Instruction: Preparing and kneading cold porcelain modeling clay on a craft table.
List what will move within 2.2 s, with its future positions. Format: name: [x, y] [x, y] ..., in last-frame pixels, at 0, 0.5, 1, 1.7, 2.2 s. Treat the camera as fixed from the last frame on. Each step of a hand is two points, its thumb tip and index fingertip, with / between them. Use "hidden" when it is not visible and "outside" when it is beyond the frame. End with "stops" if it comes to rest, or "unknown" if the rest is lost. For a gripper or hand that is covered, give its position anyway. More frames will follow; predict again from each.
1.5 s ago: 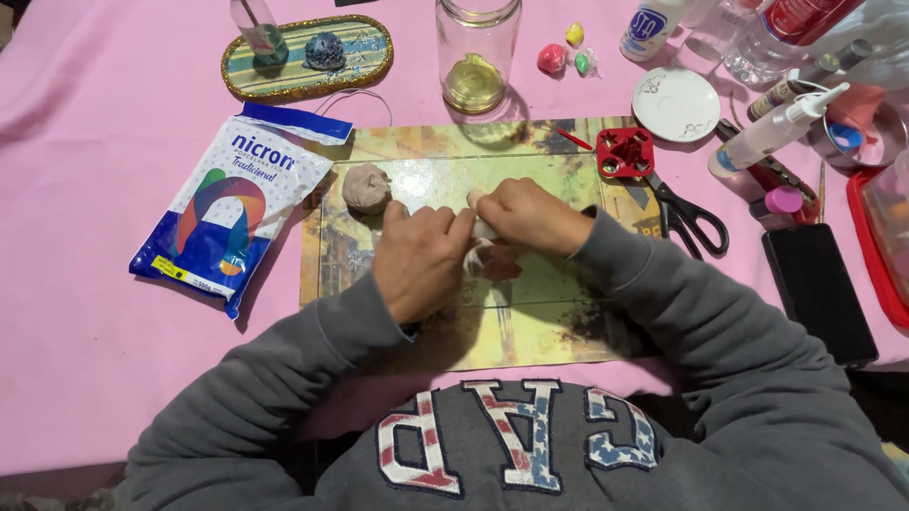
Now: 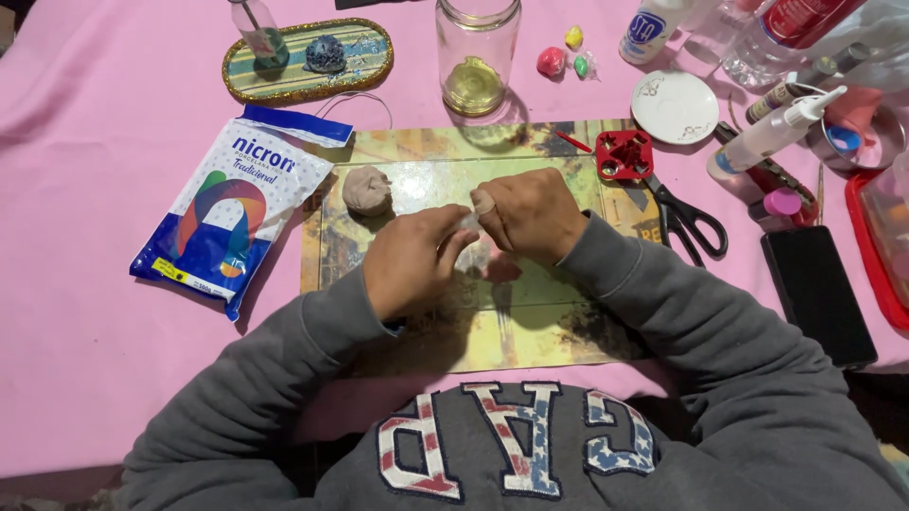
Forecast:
clear plastic syringe barrel: [467, 223] [428, 176] [398, 183] [383, 162] [465, 241]
translucent syringe plunger: hidden hidden [434, 232] [474, 239] hidden
small beige clay lump: [481, 202] [528, 134] [447, 252] [484, 267] [517, 186]
left hand: [470, 234]/[468, 217] [443, 185]/[445, 174] [373, 156]/[403, 172] [362, 141]/[383, 142] [464, 229]/[443, 219]
right hand: [477, 191]/[500, 213] [523, 132]/[494, 149] [460, 248]/[448, 241] [495, 261]/[519, 248] [503, 187]/[492, 178]

